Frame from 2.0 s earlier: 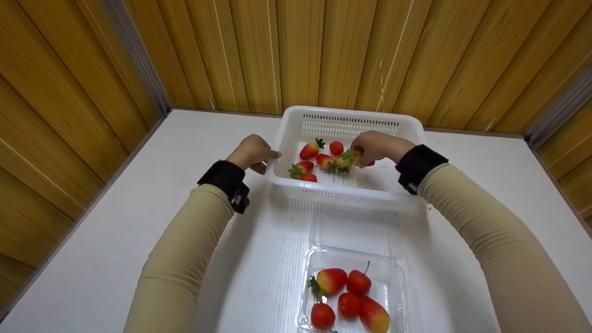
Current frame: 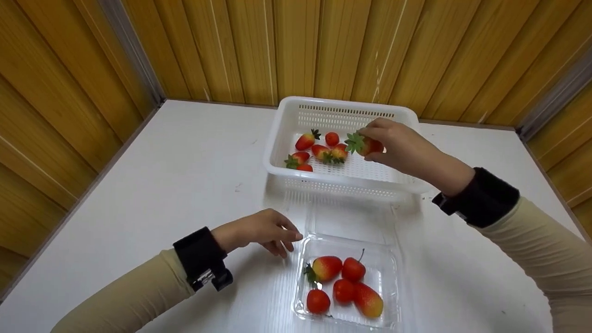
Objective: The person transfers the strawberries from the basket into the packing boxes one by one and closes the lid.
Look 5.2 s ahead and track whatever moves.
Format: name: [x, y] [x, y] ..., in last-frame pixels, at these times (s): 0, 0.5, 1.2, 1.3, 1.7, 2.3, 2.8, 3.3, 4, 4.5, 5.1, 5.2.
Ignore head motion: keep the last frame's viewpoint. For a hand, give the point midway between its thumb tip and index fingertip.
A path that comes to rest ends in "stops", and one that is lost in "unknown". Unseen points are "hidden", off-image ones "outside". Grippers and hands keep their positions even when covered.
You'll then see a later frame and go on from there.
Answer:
red strawberry with green leaves: [366, 144] [364, 173] [365, 239] [366, 246] [368, 269] [367, 285] [370, 296] [369, 296] stops
left hand: [305, 244] [309, 254] stops
right hand: [367, 153] [365, 182] [365, 248] [367, 255] [372, 276] [372, 292] [373, 303] [372, 302] [368, 300] stops

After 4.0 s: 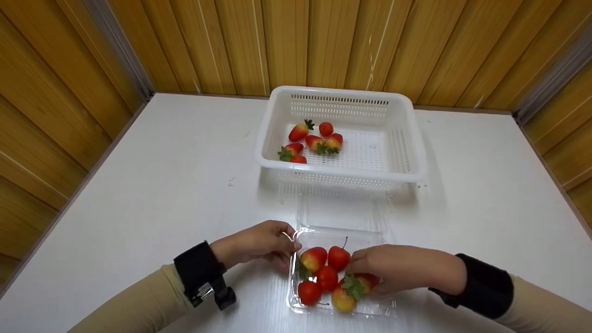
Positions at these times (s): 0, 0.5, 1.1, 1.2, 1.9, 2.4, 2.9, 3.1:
left hand: [303, 250] [304, 250] [305, 250] [305, 250] [296, 244] [282, 205] [264, 134] [261, 123]
right hand: [364, 290] [364, 289] [363, 287] [363, 287] [368, 284] [364, 249] [365, 156] [365, 127]

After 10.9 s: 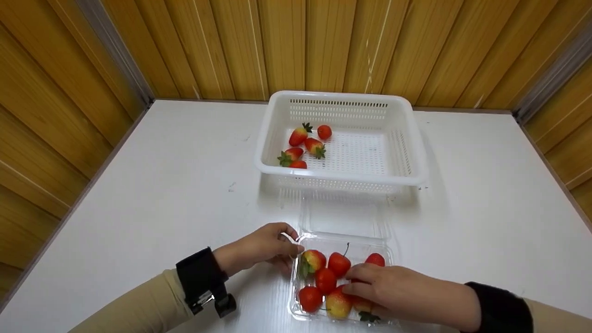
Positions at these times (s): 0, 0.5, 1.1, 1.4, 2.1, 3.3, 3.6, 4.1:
left hand: [305, 250] [306, 252] [307, 251] [307, 251] [306, 250] [286, 200] [274, 159] [257, 126]
right hand: [357, 308] [353, 305] [357, 303] [356, 304] [361, 303] [361, 233] [366, 177] [360, 124]

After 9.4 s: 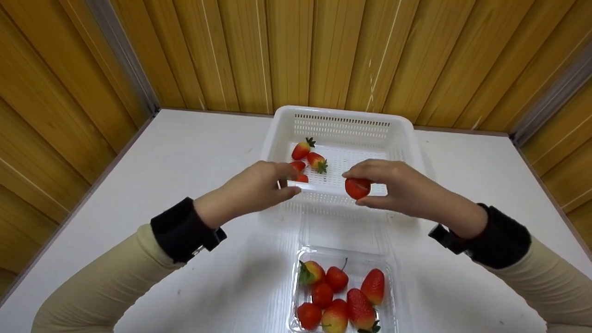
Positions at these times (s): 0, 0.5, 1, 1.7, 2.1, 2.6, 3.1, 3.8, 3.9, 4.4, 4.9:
small round red fruit: [357, 187] [359, 253] [356, 278] [357, 284] [356, 285] [354, 293] [355, 293] [357, 292] [357, 292] [356, 285] [356, 285]
left hand: [305, 192] [299, 247] [299, 276] [302, 284] [302, 285] [302, 285] [303, 285] [303, 283] [303, 283] [294, 267] [276, 185]
right hand: [356, 196] [359, 265] [359, 290] [357, 294] [356, 295] [354, 300] [354, 301] [356, 301] [356, 301] [360, 295] [352, 224]

